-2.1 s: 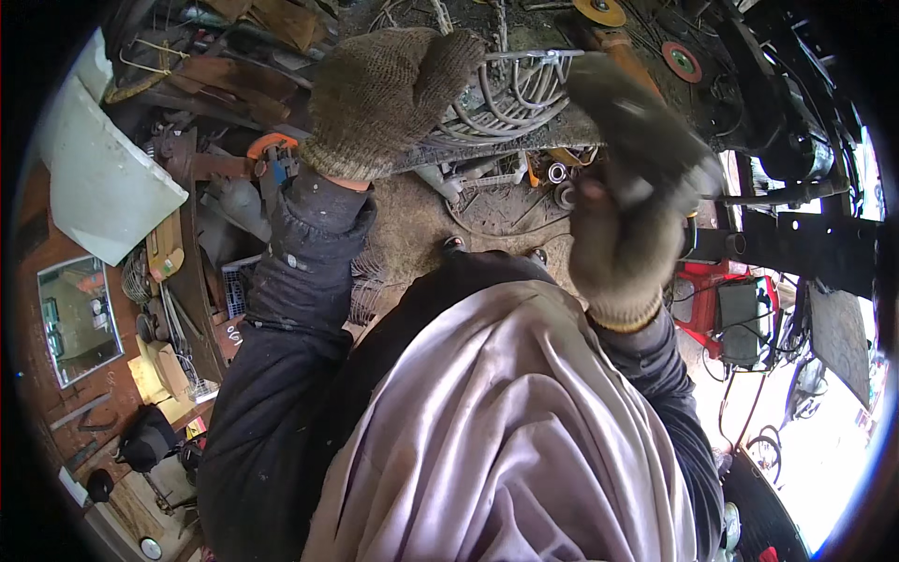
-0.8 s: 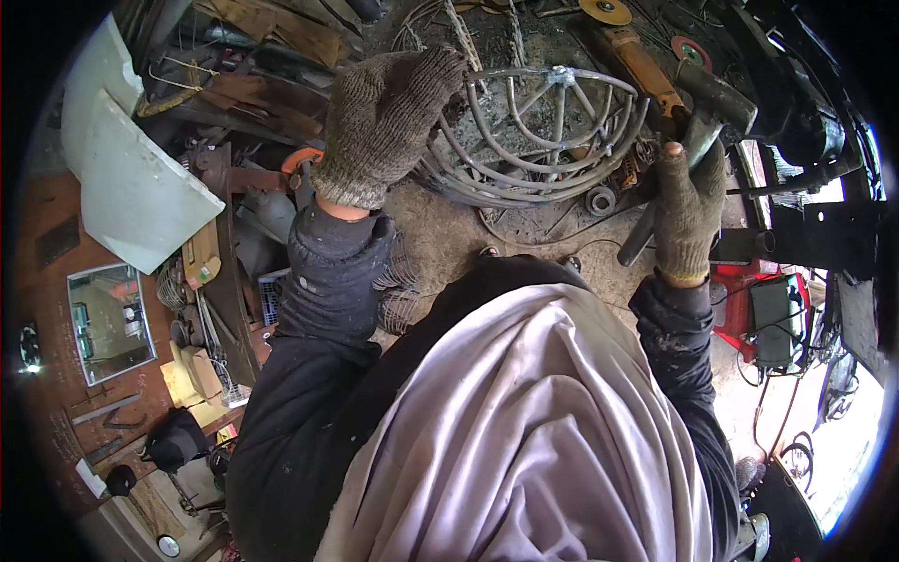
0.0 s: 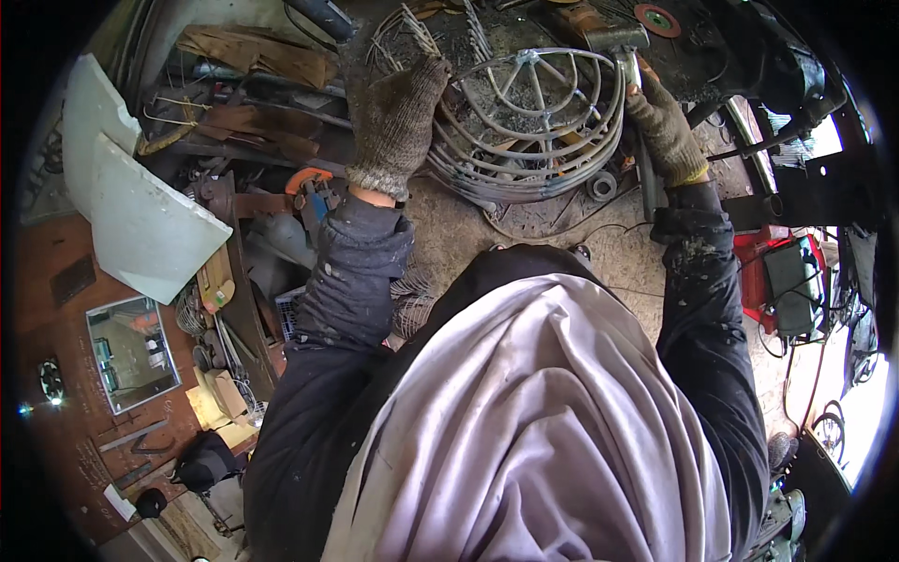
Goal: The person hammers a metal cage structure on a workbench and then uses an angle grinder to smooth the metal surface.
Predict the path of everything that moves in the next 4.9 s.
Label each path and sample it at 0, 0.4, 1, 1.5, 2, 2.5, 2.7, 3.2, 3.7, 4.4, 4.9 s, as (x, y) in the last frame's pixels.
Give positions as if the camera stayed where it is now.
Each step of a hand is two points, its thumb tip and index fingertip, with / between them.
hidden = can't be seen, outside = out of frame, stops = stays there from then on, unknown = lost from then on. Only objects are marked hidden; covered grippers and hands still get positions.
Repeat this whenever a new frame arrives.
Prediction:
curved metal wire cage: (525, 126) (528, 132) (520, 133) (509, 133) (476, 127) (471, 133) (477, 136) (488, 140) (506, 125) (506, 87) (504, 88)
steel-handled hammer: (631, 77) (628, 80) (625, 80) (612, 85) (616, 74) (587, 55) (572, 57) (601, 64) (629, 63) (611, 56) (626, 58)
left hand: (432, 92)/(439, 60) (420, 98)/(426, 57) (438, 95)/(445, 83) (426, 88)/(423, 74) (407, 92)/(419, 59) (407, 87)/(421, 45) (438, 86)/(449, 61) (457, 82)/(461, 67) (440, 118)/(422, 97) (472, 126)/(444, 86) (469, 118)/(439, 85)
right hand: (618, 93)/(612, 74) (625, 90)/(612, 79) (613, 89)/(609, 76) (607, 96)/(596, 87) (590, 89)/(597, 82) (553, 81)/(564, 53) (542, 87)/(552, 61) (569, 92)/(578, 73) (590, 85)/(601, 52) (544, 100)/(577, 54) (575, 85)/(596, 45)

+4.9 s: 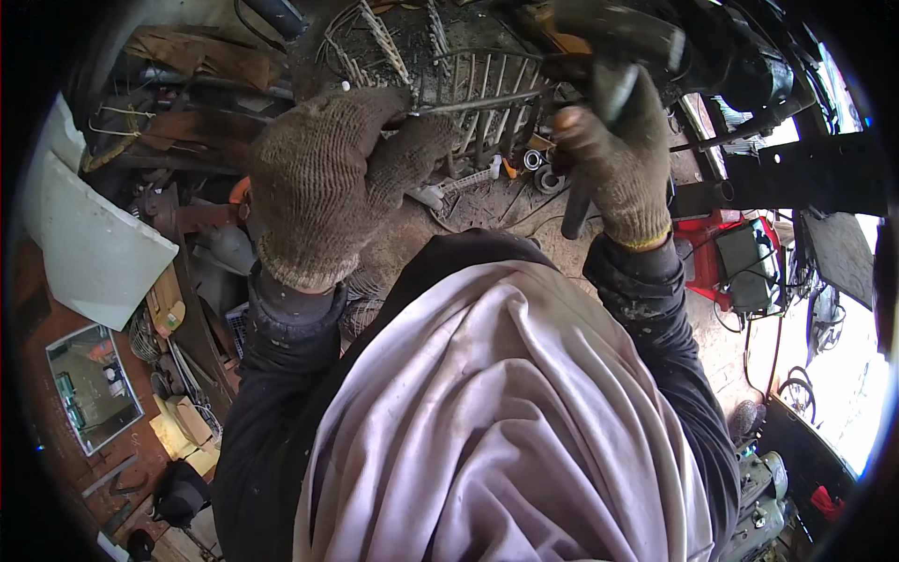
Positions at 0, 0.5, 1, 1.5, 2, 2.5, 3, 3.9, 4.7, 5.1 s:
curved metal wire cage: (478, 107) (469, 89) (438, 49) (454, 67) (458, 67) (459, 68) (449, 133) (483, 163) (481, 173) (495, 174)
steel-handled hammer: (612, 77) (551, 147) (644, 186) (809, 293) (581, 127) (731, 299) (673, 81) (645, 89) (636, 96) (639, 98)
left hand: (437, 141)/(404, 103) (424, 119)/(392, 87) (409, 85)/(368, 74) (405, 91)/(364, 72) (391, 92)/(361, 73) (402, 101)/(357, 84) (349, 106)/(328, 97) (455, 126)/(453, 121) (355, 119)/(378, 97) (366, 142)/(398, 98)
right hand: (558, 106)/(578, 59) (526, 189)/(540, 152) (569, 198)/(584, 146) (720, 293)/(703, 254) (544, 162)/(555, 123) (586, 203)/(600, 169) (620, 81)/(628, 62) (599, 98)/(601, 82) (621, 99)/(606, 84) (627, 107)/(608, 93)

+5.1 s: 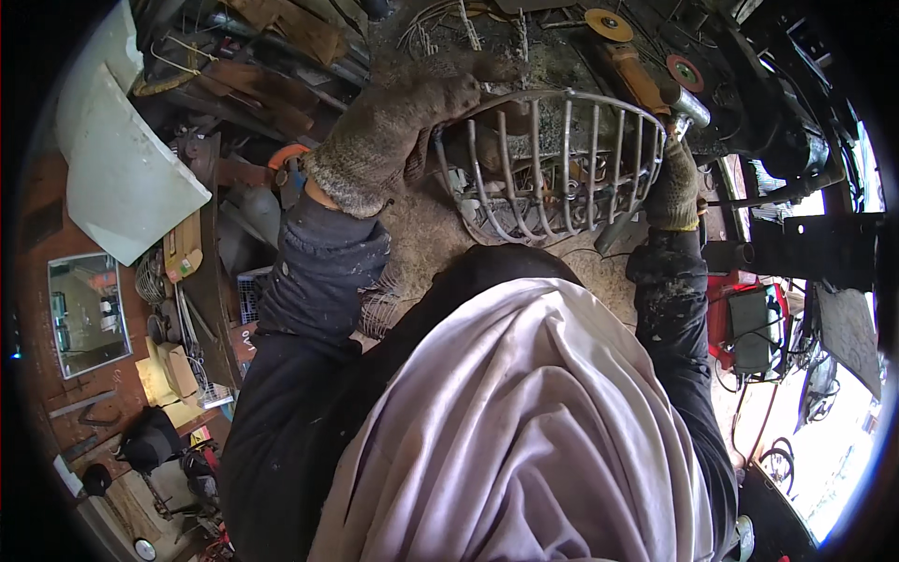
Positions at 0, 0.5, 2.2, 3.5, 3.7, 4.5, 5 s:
curved metal wire cage: (548, 163) (580, 181) (571, 101) (559, 142) (556, 138) (532, 126) (538, 110)
steel-handled hammer: (678, 126) (695, 136) (653, 223) (705, 149) (705, 149) (627, 180) (632, 184)
left hand: (459, 90)/(484, 70) (550, 143)/(549, 93) (551, 126)/(545, 100) (511, 128)/(493, 66) (513, 135)/(488, 80) (457, 128)/(429, 74) (493, 136)/(468, 74)
right hand: (667, 132)/(652, 119) (685, 143)/(662, 128) (640, 229)/(625, 205) (659, 149)/(680, 131) (662, 146)/(683, 129) (576, 207)/(599, 170) (572, 215)/(598, 164)

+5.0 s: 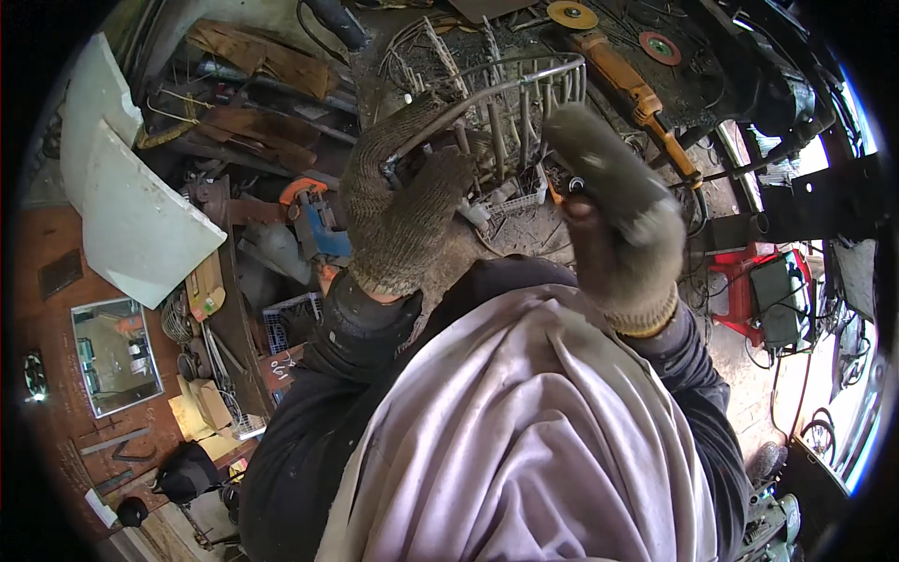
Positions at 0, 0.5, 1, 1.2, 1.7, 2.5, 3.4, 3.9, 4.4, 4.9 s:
curved metal wire cage: (499, 124) (477, 114) (474, 120) (480, 125) (490, 139) (488, 176) (504, 176) (508, 172) (548, 166) (543, 160)
steel-handled hammer: (612, 176) (602, 152) (590, 141) (589, 144) (655, 92) (573, 89) (566, 100) (609, 96) (626, 98) (615, 97)
left hand: (461, 157)/(428, 104) (432, 137)/(412, 103) (405, 133)/(383, 94) (409, 141)/(381, 100) (399, 141)/(384, 100) (401, 140)/(416, 120) (474, 154)/(461, 132) (505, 215)/(504, 171) (553, 219)/(551, 181) (552, 205)/(540, 176)
right hand: (558, 216)/(575, 162) (559, 184)/(571, 147) (548, 173)/(565, 140) (549, 169)/(568, 137) (578, 127)/(619, 74) (548, 137)/(552, 106) (542, 153)/(548, 110) (573, 144)/(574, 99) (594, 134)/(597, 87) (583, 127)/(580, 88)

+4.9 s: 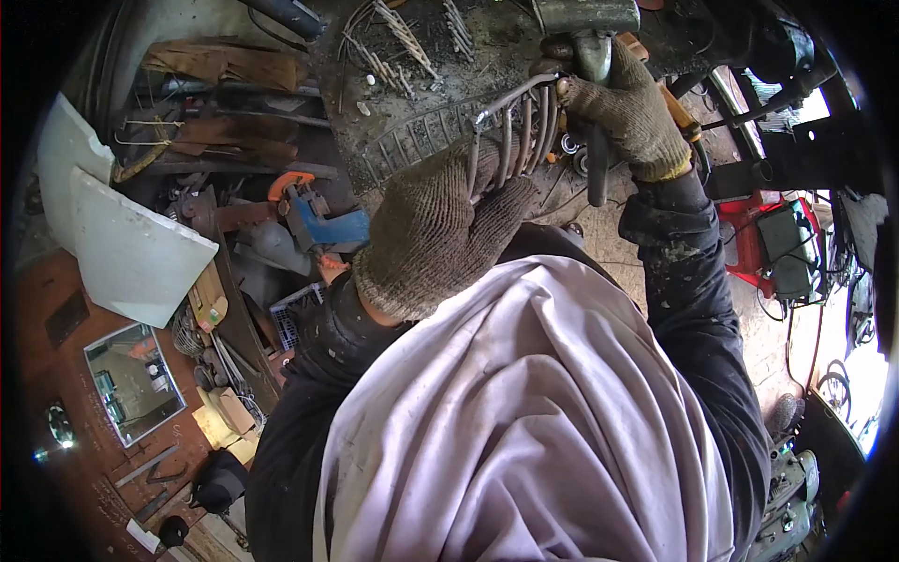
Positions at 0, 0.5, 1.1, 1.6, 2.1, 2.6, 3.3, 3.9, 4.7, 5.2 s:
curved metal wire cage: (514, 133) (447, 113) (444, 84) (465, 82) (489, 87) (512, 121) (521, 112) (515, 129) (470, 116) (446, 96)
steel-handled hammer: (593, 51) (615, 52) (613, 91) (629, 67) (654, 55) (626, 43) (666, 69) (632, 112) (622, 108) (607, 99)
left hand: (527, 187)/(510, 154) (429, 148)/(416, 94) (279, 128)/(321, 77) (306, 113)/(344, 68) (348, 124)/(375, 96) (463, 81)/(434, 47) (453, 105)/(432, 95) (408, 74)/(425, 71) (416, 112)/(399, 99) (406, 104)/(387, 89)
right hand: (558, 89)/(551, 45) (593, 48)/(585, 47) (613, 89)/(589, 80) (622, 66)/(593, 55) (653, 54)/(625, 45) (615, 48)/(597, 40) (649, 78)/(641, 49) (615, 136)/(604, 119) (582, 147)/(584, 106) (582, 149)/(548, 98)

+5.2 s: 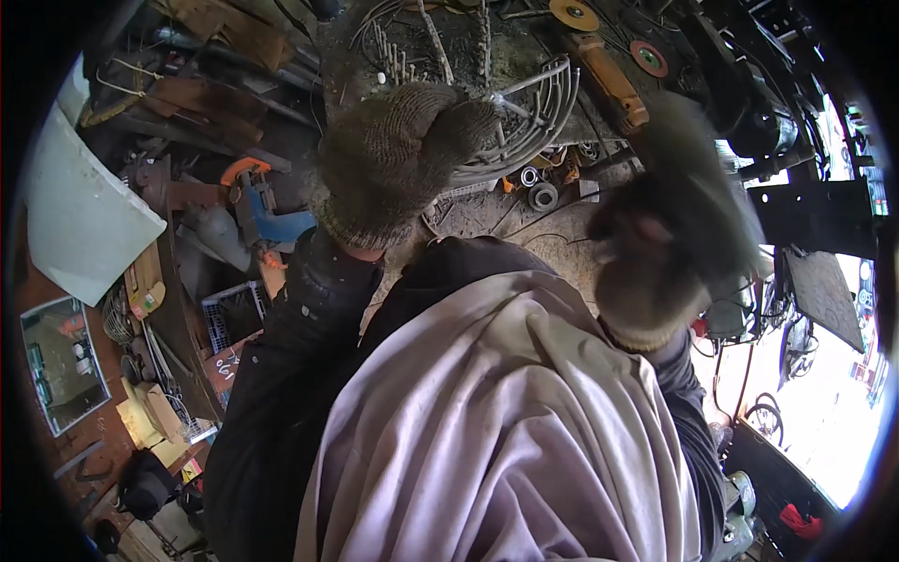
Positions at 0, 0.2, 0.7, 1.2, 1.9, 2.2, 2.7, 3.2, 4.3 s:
curved metal wire cage: (514, 124) (516, 112) (523, 130) (528, 131) (527, 131) (532, 139) (539, 129) (524, 158) (523, 181)
steel-handled hammer: (691, 190) (598, 136) (677, 168) (638, 157) (656, 130) (662, 140) (756, 236) (675, 125) (638, 134)
left hand: (471, 118)/(456, 96) (467, 108)/(449, 87) (487, 126)/(469, 102) (472, 112)/(463, 92) (479, 95)/(459, 81) (491, 103)/(478, 89) (493, 115)/(482, 97) (463, 120)/(452, 101) (449, 91)/(465, 95)
right hand: (662, 218)/(648, 172) (585, 166)/(578, 129) (619, 188)/(646, 141) (614, 177)/(610, 146) (628, 155)/(628, 123) (649, 162)/(638, 140) (701, 230)/(693, 179) (648, 132)/(644, 102) (640, 120)/(614, 114)

